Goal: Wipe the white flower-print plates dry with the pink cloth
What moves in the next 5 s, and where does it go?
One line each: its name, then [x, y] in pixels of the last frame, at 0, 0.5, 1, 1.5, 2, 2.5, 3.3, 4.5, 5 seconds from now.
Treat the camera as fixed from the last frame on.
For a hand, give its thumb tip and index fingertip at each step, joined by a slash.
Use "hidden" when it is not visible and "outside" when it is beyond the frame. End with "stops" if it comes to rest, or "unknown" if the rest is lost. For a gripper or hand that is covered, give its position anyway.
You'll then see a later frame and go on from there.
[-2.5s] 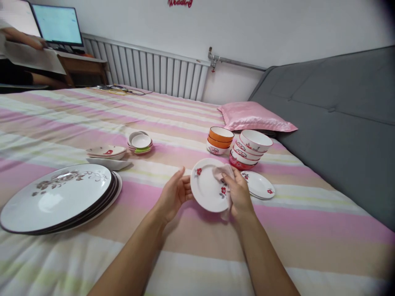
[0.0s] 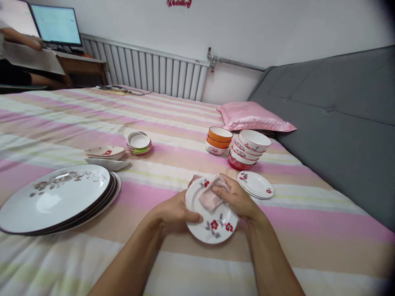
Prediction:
small white flower-print plate: [211, 210] [206, 209] [208, 177] [209, 177] [208, 191] [211, 244] [206, 179] [211, 216] [208, 242]
pink cloth: [212, 195] [209, 195] [218, 180] [223, 180] [218, 182] [205, 211] [214, 184] [212, 199] [204, 212]
left hand: [204, 223]/[211, 200] [194, 178]/[207, 191] unknown
right hand: [213, 187]/[211, 184] [210, 185]/[207, 179] [223, 175]/[224, 173] [229, 173]/[229, 171] [221, 174]/[220, 174] [205, 208]/[201, 207] [220, 175]/[220, 175] [211, 189]/[213, 191] [201, 213]/[204, 211]

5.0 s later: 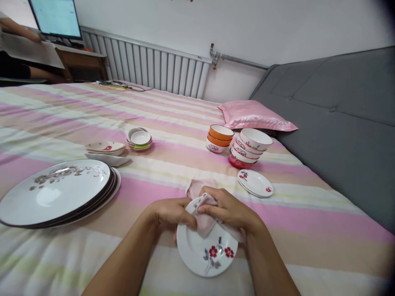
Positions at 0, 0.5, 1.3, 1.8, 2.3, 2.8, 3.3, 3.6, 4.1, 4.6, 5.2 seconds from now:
small white flower-print plate: [207, 238] [210, 180] [210, 188] [214, 192] [201, 180] [199, 181] [207, 190] [206, 190] [199, 185] [199, 185] [203, 192]
pink cloth: [204, 209] [218, 186] [219, 182] [220, 181] [206, 171] [229, 181] [238, 182] [215, 184] [198, 189] [200, 184] [196, 191]
left hand: [197, 229]/[204, 225] [215, 190]/[213, 191] [210, 196]/[208, 192] [215, 197]/[214, 189] [204, 185]/[205, 181] [198, 184]/[199, 182] [199, 182]/[201, 185] [193, 174]/[202, 187] [183, 169]/[197, 175] [183, 168]/[200, 177] [191, 171]/[203, 186]
right hand: [200, 209]/[203, 208] [226, 169]/[224, 171] [221, 171]/[223, 172] [220, 172]/[229, 164] [207, 180]/[208, 170] [239, 168]/[239, 166] [248, 168]/[247, 165] [215, 176]/[216, 174] [207, 200]/[193, 189] [196, 201]/[184, 183] [199, 188]/[193, 191]

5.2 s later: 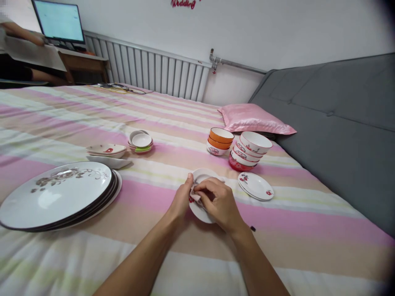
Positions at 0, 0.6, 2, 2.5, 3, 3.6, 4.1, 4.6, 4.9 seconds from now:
small white flower-print plate: [205, 195] [209, 200] [194, 180] [191, 178] [190, 177] [190, 176] [202, 175] [207, 181] [209, 188]
pink cloth: [197, 194] [211, 196] [197, 197] [195, 185] [192, 182] [206, 191] [212, 183] [216, 182] [219, 184]
left hand: [193, 174]/[204, 189] [200, 180]/[208, 193] [177, 167]/[191, 170] [170, 169]/[188, 173] unknown
right hand: [201, 191]/[195, 193] [212, 182]/[207, 181] [199, 193]/[193, 194] [195, 200]/[178, 188] [192, 197]/[178, 185] [226, 172]/[222, 181] [212, 175]/[211, 173] [223, 173]/[222, 173] [224, 174]/[223, 174]

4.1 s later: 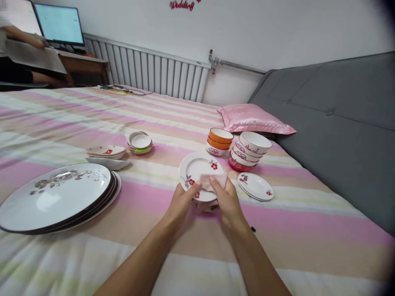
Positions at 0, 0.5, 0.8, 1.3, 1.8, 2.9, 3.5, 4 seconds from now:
small white flower-print plate: [201, 176] [207, 181] [208, 189] [210, 218] [213, 184] [205, 177] [204, 177] [208, 181]
pink cloth: [212, 184] [215, 183] [219, 185] [217, 206] [220, 184] [220, 180] [220, 182] [222, 178]
left hand: [202, 181]/[204, 178] [208, 193]/[208, 184] [205, 199]/[207, 190] [198, 219]/[208, 207] [202, 181]/[209, 182] [206, 187]/[204, 177] [205, 187]/[204, 177] [207, 191]/[207, 178]
right hand: [211, 176]/[211, 174] [222, 173]/[221, 173] [223, 174]/[223, 175] [215, 189]/[213, 190] [223, 173]/[222, 173] [216, 179]/[218, 170] [220, 176]/[218, 167] [223, 178]/[220, 171]

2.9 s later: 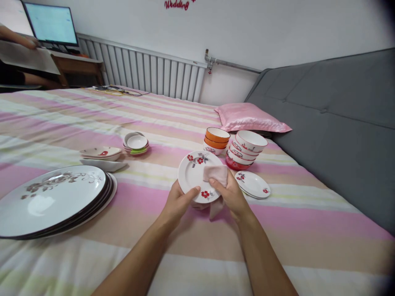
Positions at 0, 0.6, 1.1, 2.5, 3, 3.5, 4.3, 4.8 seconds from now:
small white flower-print plate: [201, 177] [200, 177] [204, 181] [205, 204] [204, 180] [204, 182] [207, 210] [206, 192]
pink cloth: [215, 179] [216, 181] [218, 177] [212, 189] [220, 176] [220, 176] [213, 191] [217, 180]
left hand: [202, 187]/[200, 177] [201, 186]/[200, 176] [203, 191]/[203, 178] [193, 194]/[201, 190] [208, 189]/[207, 185] [206, 192]/[205, 185] [200, 219]/[202, 212] [201, 191]/[207, 188]
right hand: [211, 178]/[214, 169] [215, 175]/[214, 167] [219, 177]/[216, 170] [214, 185]/[213, 181] [220, 175]/[221, 171] [223, 174]/[223, 171] [213, 189]/[212, 185] [217, 176]/[218, 174]

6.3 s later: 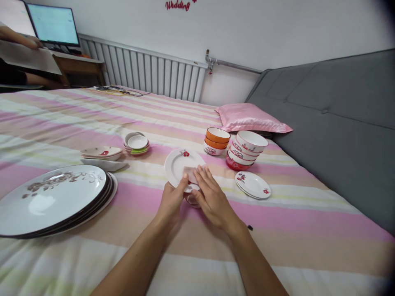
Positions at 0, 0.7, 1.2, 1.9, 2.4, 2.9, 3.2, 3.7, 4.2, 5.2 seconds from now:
small white flower-print plate: [185, 171] [181, 169] [184, 171] [199, 182] [207, 188] [210, 192] [205, 188] [199, 180] [216, 197] [214, 209]
pink cloth: [191, 176] [223, 194] [230, 178] [227, 178] [221, 174] [215, 177] [208, 181] [212, 184] [228, 172] [197, 189]
left hand: [190, 175]/[192, 172] [181, 169]/[185, 168] [184, 170]/[188, 170] [200, 180]/[205, 188] [214, 194]/[214, 193] [218, 203]/[216, 199] [214, 198]/[213, 191] [206, 185]/[205, 184] [221, 208]/[224, 203] [217, 204]/[218, 201]
right hand: [194, 191]/[193, 170] [244, 172]/[243, 169] [253, 166]/[250, 164] [234, 167]/[234, 164] [216, 176]/[217, 173] [208, 179]/[209, 178] [202, 187]/[201, 190] [212, 187]/[212, 191] [224, 172]/[225, 174] [203, 184]/[197, 180]

